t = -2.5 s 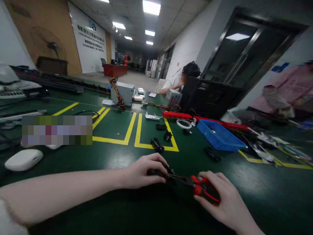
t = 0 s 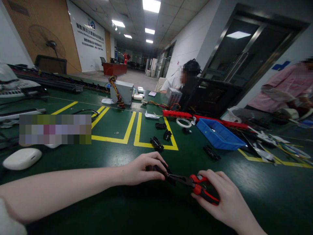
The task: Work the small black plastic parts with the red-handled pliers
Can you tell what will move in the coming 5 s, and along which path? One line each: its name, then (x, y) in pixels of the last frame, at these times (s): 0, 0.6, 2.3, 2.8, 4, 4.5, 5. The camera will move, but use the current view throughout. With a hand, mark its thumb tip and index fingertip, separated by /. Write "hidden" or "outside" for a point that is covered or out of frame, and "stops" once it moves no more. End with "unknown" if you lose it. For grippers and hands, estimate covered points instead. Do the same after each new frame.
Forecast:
red-handled pliers: (195, 185) (194, 183) hidden (201, 179) (197, 177) (196, 177) (194, 180)
small black bundled cable: (164, 174) (160, 171) (162, 171) (159, 169) (164, 179) stops
left hand: (164, 179)/(170, 176) (164, 181)/(169, 177) (163, 177)/(169, 173) (164, 177)/(170, 169) (160, 174)/(172, 169) (168, 195)/(171, 165) (162, 182)/(171, 170)

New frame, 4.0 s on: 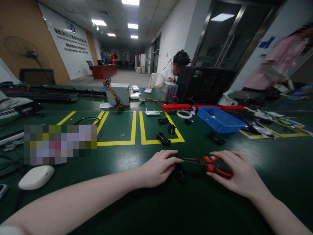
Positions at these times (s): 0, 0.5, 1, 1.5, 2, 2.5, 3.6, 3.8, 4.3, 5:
red-handled pliers: (208, 164) (207, 164) (206, 168) (205, 168) (204, 168) (203, 170) (205, 170) (206, 170) (205, 169) (243, 153)
small black bundled cable: (178, 172) (176, 170) (178, 170) (178, 169) (178, 169) (177, 171) (177, 169) (179, 169) (178, 168) (180, 164)
left hand: (174, 168)/(184, 161) (185, 186)/(183, 158) (177, 174)/(183, 162) (176, 172)/(182, 163) (175, 172)/(182, 162) (179, 179)/(181, 166) (176, 174)/(184, 164) (177, 173)/(185, 164) (177, 173)/(185, 161) (182, 167)/(184, 159)
right hand: (209, 171)/(210, 154) (208, 170)/(210, 154) (207, 174)/(207, 156) (206, 174)/(208, 160) (206, 174)/(208, 160) (205, 176)/(206, 162) (207, 176)/(208, 163) (208, 176)/(210, 161) (208, 176)/(210, 163) (240, 159)/(247, 149)

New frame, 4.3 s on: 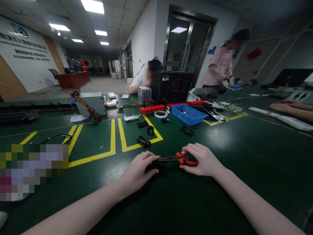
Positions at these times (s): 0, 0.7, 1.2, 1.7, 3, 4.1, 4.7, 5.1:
red-handled pliers: (179, 159) (204, 138) (201, 139) (189, 153) (178, 155) (179, 156) (179, 164) (177, 169)
small black bundled cable: (157, 164) (158, 161) (163, 169) (167, 175) (164, 183) (154, 171) (149, 169) (148, 170)
left hand: (156, 169)/(162, 157) (160, 163)/(161, 155) (164, 173)/(168, 163) (164, 178)/(173, 170) (168, 192)/(172, 174) (157, 177)/(157, 166) (154, 175)/(153, 165) (153, 177)/(155, 166)
right hand: (182, 164)/(182, 153) (203, 143)/(206, 134) (202, 145)/(205, 135) (190, 159)/(191, 148) (185, 161)/(184, 157) (183, 165)/(185, 151) (183, 171)/(185, 159) (181, 177)/(180, 163)

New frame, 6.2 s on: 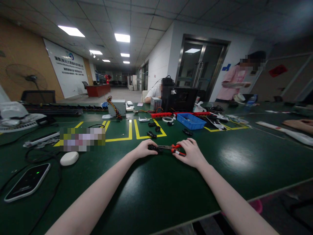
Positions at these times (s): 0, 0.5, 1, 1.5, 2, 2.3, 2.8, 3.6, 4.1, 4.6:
red-handled pliers: (173, 148) (173, 150) (173, 149) (174, 150) (173, 149) (172, 143) (167, 141) (167, 144) stops
left hand: (157, 153)/(158, 147) (157, 153)/(158, 147) (158, 152)/(160, 143) (161, 154)/(158, 151) (162, 154)/(158, 150) (161, 151)/(157, 148) (160, 147)/(155, 147) (161, 150)/(156, 147) stops
right hand: (175, 153)/(177, 146) (176, 154)/(177, 147) (179, 152)/(177, 145) (179, 154)/(177, 148) (178, 153)/(174, 146) (176, 145)/(170, 139) (168, 143)/(166, 140) (169, 144)/(165, 141) (168, 146)/(165, 140) (168, 146)/(167, 143)

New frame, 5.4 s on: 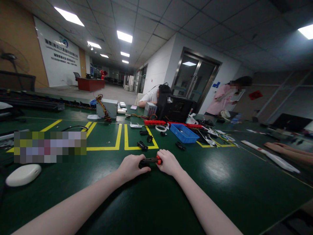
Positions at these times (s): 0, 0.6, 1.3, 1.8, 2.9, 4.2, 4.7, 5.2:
left hand: (150, 168)/(145, 164) (150, 171)/(144, 166) (151, 169)/(147, 164) (147, 161)/(147, 164) (144, 169)/(146, 159) (144, 166)/(145, 160) stops

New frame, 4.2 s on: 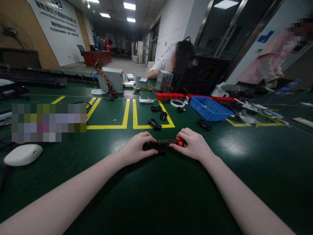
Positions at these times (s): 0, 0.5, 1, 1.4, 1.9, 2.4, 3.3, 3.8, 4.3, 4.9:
red-handled pliers: (178, 142) (178, 142) (178, 142) (178, 142) (181, 139) (188, 142) (188, 142) (188, 142) (188, 142) (181, 137)
right hand: (171, 144)/(179, 143) (170, 145)/(179, 143) (170, 145)/(179, 142) (171, 144)/(179, 142) (176, 143)/(176, 135) (169, 149)/(159, 148) (164, 145)/(161, 144) (162, 147)/(159, 147) (166, 144)/(160, 142) (177, 138)/(179, 136)

